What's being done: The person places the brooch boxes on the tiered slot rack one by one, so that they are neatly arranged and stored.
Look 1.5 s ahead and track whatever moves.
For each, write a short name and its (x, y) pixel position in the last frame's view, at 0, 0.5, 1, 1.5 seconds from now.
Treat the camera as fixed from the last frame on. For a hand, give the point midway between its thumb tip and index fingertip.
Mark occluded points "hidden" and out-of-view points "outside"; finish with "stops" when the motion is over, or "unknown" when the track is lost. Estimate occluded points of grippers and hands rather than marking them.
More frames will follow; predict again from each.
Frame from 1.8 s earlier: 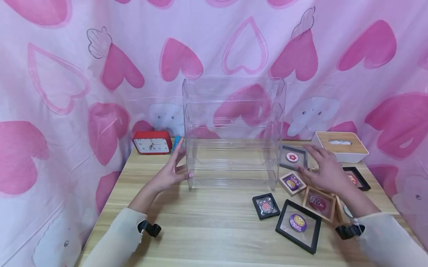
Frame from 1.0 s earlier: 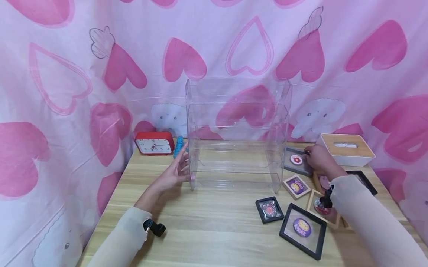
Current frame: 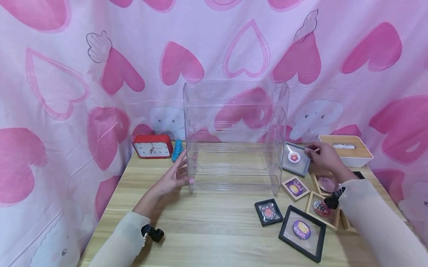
gray frame box with red flower brooch: (294, 158) (303, 145) (311, 133) (318, 117)
right hand: (308, 150) (321, 137) (333, 124) (342, 104)

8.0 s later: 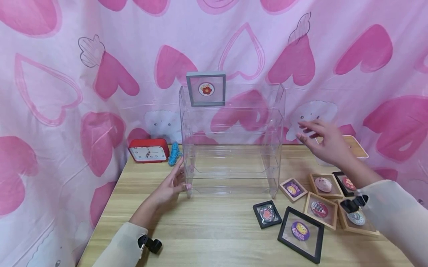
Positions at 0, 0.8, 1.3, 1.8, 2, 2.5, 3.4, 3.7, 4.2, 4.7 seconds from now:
large black frame box with purple brooch: (300, 233) (300, 233) (301, 233) (302, 234) (302, 234) (302, 238) (294, 181) (291, 152) (281, 115) (270, 80)
right hand: (300, 132) (291, 203) (288, 212) (289, 216) (291, 216) (298, 218) (306, 166) (310, 139) (303, 100) (295, 68)

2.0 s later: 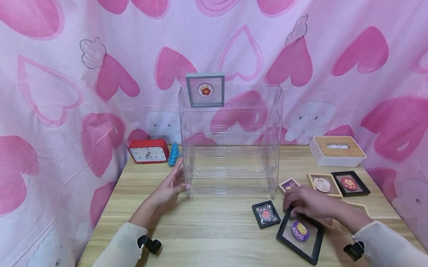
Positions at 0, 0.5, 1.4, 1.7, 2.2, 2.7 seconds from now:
large black frame box with purple brooch: (300, 233) (301, 237) (292, 180) (288, 152) (279, 115) (267, 80)
right hand: (289, 215) (296, 217) (304, 165) (308, 139) (300, 100) (292, 69)

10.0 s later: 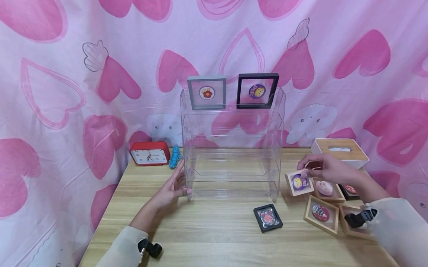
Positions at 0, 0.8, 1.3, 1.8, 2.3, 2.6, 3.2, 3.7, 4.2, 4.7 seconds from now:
small wooden frame box with purple brooch: (300, 182) (271, 142) (240, 123) (221, 119) (214, 124) (210, 125) stops
right hand: (304, 173) (282, 135) (249, 117) (225, 114) (218, 119) (214, 119) (216, 121) (229, 132) (243, 150) (254, 171)

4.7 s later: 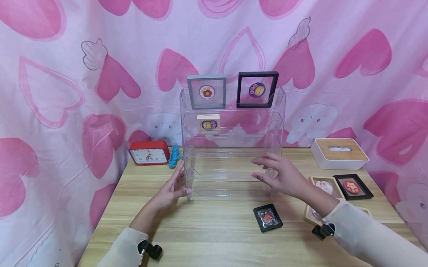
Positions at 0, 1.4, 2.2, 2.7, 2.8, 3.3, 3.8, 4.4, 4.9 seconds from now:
small black frame box with red brooch: (268, 218) (268, 218) (268, 218) (269, 222) (270, 222) (271, 220) (271, 194) (262, 131) (250, 118)
right hand: (254, 171) (267, 204) (270, 211) (270, 215) (271, 216) (274, 213) (278, 188) (274, 126) (257, 112)

